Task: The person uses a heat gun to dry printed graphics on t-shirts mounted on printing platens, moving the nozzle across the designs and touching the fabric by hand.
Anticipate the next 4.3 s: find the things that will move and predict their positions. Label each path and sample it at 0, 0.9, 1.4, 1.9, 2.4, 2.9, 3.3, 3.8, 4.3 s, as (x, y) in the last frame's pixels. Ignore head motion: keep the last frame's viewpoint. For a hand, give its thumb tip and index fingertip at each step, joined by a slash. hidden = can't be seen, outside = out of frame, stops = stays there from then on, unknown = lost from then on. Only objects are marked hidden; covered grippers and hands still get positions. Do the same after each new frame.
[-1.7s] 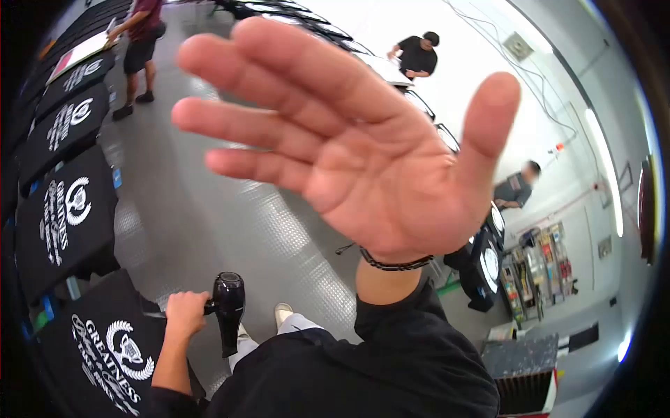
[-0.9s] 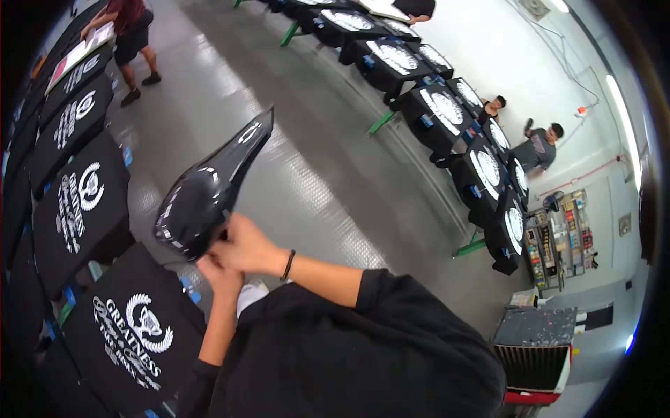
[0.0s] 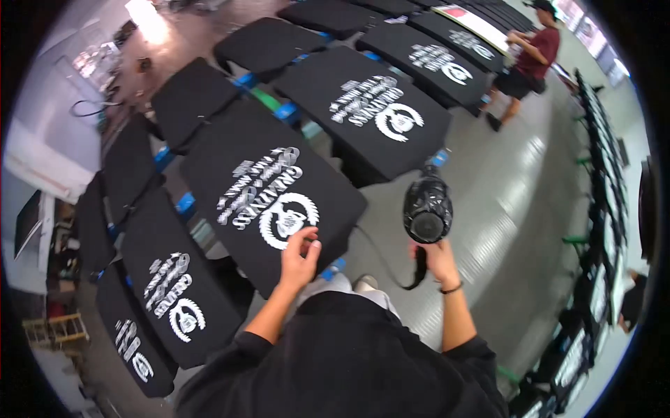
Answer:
black hair-dryer-style heat gun: (428, 207) (332, 206) (303, 180) (299, 179) (289, 170) (278, 177) (284, 167) (288, 163) (290, 184)
left hand: (317, 244)/(315, 230) (213, 223)/(205, 221) (204, 213)/(201, 214) (208, 207)/(201, 211) (214, 209)/(207, 210) (221, 203)/(217, 202) (230, 199)/(226, 197) (212, 219)/(213, 218) (209, 229)/(209, 227)
right hand: (416, 240)/(415, 243) (322, 239)/(345, 223) (288, 221)/(320, 215) (281, 220)/(315, 217) (274, 209)/(306, 211) (272, 209)/(302, 214) (270, 203)/(303, 212) (278, 195)/(298, 199) (294, 208)/(298, 227)

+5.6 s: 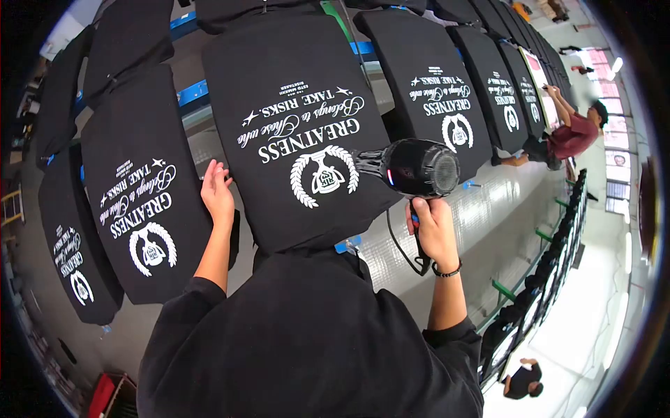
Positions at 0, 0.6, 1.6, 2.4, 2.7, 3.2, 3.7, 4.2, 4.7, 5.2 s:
black hair-dryer-style heat gun: (416, 169) (409, 182) (443, 127) (331, 97) (283, 117) (341, 106) (395, 91) (414, 85) (373, 74) (255, 85)
left hand: (217, 169)/(214, 160) (256, 250)/(245, 243) (251, 217)/(236, 217) (248, 223)/(235, 224) (250, 231)/(236, 234) (357, 302)/(355, 305) (270, 291)/(264, 291) (241, 239)/(230, 240) (248, 231)/(238, 234) (247, 236)/(237, 238)
right hand: (416, 196)/(409, 209) (420, 212)/(417, 214) (469, 145)/(447, 151) (357, 117)/(367, 120) (313, 131)/(322, 128) (364, 117)/(374, 124) (413, 109)/(416, 116) (432, 100)/(428, 111) (394, 94)/(391, 100) (283, 96)/(296, 101)

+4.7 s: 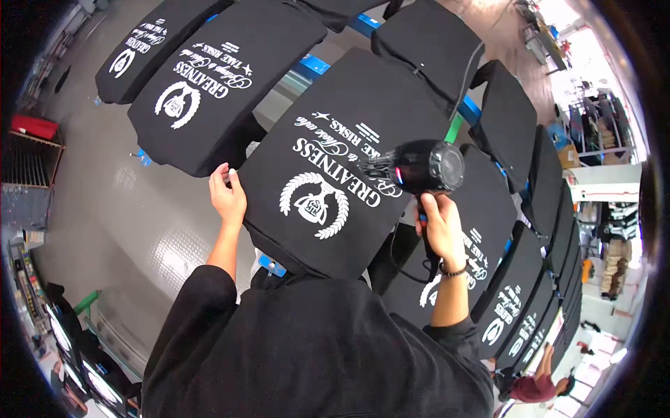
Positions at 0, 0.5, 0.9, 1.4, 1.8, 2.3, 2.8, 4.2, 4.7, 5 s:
black hair-dryer-style heat gun: (422, 167) (343, 84) (384, 89) (450, 160) (441, 138) (376, 81) (451, 153) (363, 138) (442, 238) (430, 322)
left hand: (232, 170)/(226, 164) (228, 171)/(221, 165) (229, 171)/(221, 165) (229, 172)/(221, 165) (229, 171)/(220, 166) (229, 171)/(219, 165) (229, 171)/(219, 165) (222, 220)/(213, 212) (227, 252)/(221, 242) (370, 362)/(385, 333)
right hand: (420, 194)/(415, 199) (348, 108)/(354, 125) (389, 110)/(388, 128) (448, 180)/(445, 195) (441, 158)/(435, 172) (379, 101)/(379, 124) (450, 172)/(442, 186) (364, 169)/(368, 185) (427, 266)/(418, 268) (393, 345)/(401, 325)

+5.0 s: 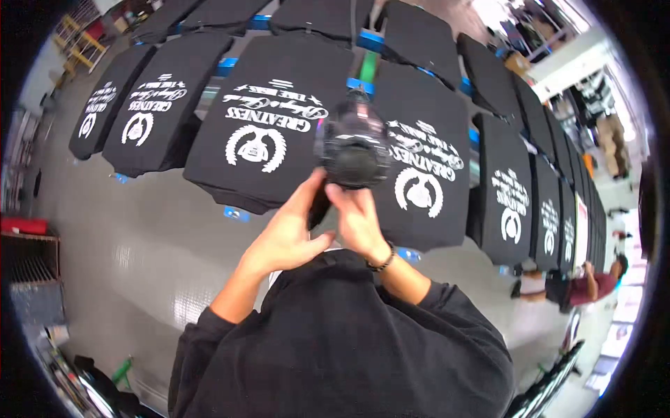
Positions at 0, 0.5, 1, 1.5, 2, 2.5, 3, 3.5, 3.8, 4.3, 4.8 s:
black hair-dryer-style heat gun: (354, 144) (399, 160) (466, 161) (433, 170) (451, 146) (474, 158) (435, 160) (472, 178) (476, 167) (483, 153) (438, 132)
left hand: (325, 225)/(319, 178) (399, 193)/(386, 187) (466, 184)/(456, 174) (435, 199)/(424, 188) (451, 172)/(436, 163) (477, 179)/(465, 170) (441, 189)/(428, 183) (476, 202)/(467, 192) (480, 190)/(469, 181) (488, 176)/(475, 168) (444, 159)/(431, 151)
right hand: (332, 185)/(331, 164) (446, 200)/(446, 193) (464, 195)/(470, 185) (462, 204)/(469, 192) (459, 203)/(468, 192) (463, 199)/(467, 185) (465, 200)/(468, 184) (462, 204)/(466, 187) (463, 202)/(467, 185) (465, 195)/(470, 179) (468, 192)/(472, 178)

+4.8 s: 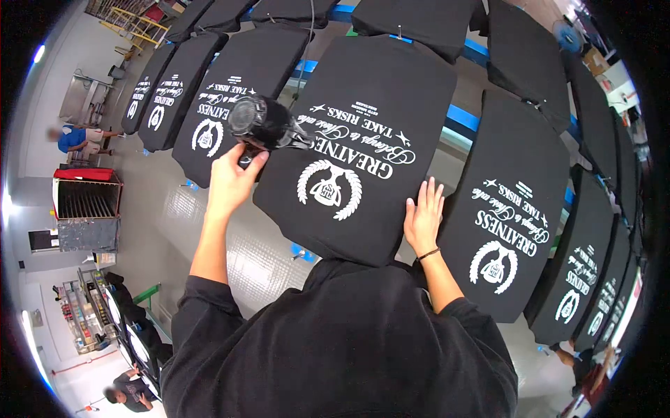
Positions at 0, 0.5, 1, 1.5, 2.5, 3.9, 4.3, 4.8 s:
black hair-dryer-style heat gun: (263, 122) (253, 114) (364, 139) (270, 119) (335, 101) (267, 73) (325, 63) (348, 68)
left hand: (265, 154)/(257, 145) (255, 145)/(248, 140) (348, 175)/(341, 162) (271, 151)/(263, 145) (327, 135)/(319, 126) (268, 98)/(258, 100) (320, 91)/(309, 89) (345, 99)/(330, 94)
right hand: (410, 200)/(425, 181) (410, 189)/(425, 171) (414, 192)/(424, 176) (378, 197)/(390, 172) (395, 195)/(413, 173) (415, 176)/(426, 170) (415, 176)/(432, 166) (414, 176)/(433, 167)

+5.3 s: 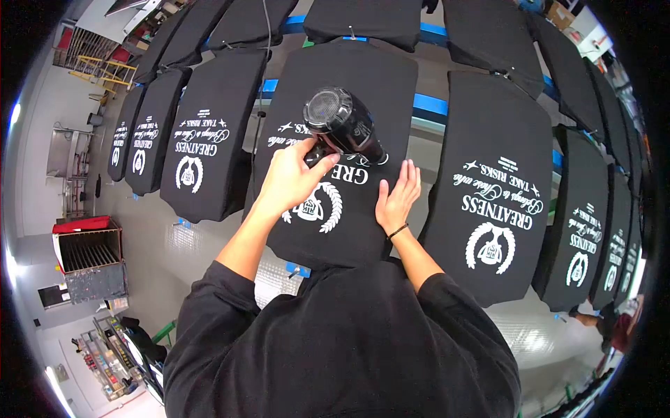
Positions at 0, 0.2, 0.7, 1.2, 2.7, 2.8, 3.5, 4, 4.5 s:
black hair-dryer-style heat gun: (341, 122) (299, 120) (212, 116) (256, 99) (482, 405) (483, 413) (473, 326) (528, 298) (510, 283)
left hand: (334, 156)/(321, 147) (298, 157)/(287, 148) (220, 142)/(213, 146) (260, 131)/(250, 126) outside/(451, 416) outside (477, 340)/(464, 336) (519, 322)/(509, 318) (510, 312)/(497, 304)
right hand: (382, 180)/(406, 161) (368, 182)/(383, 156) (358, 182)/(369, 155) (360, 181)/(370, 156) (444, 271)/(404, 280) (492, 248)/(467, 262) (630, 231)/(629, 236) (561, 278)/(556, 274) (526, 233)/(523, 234)

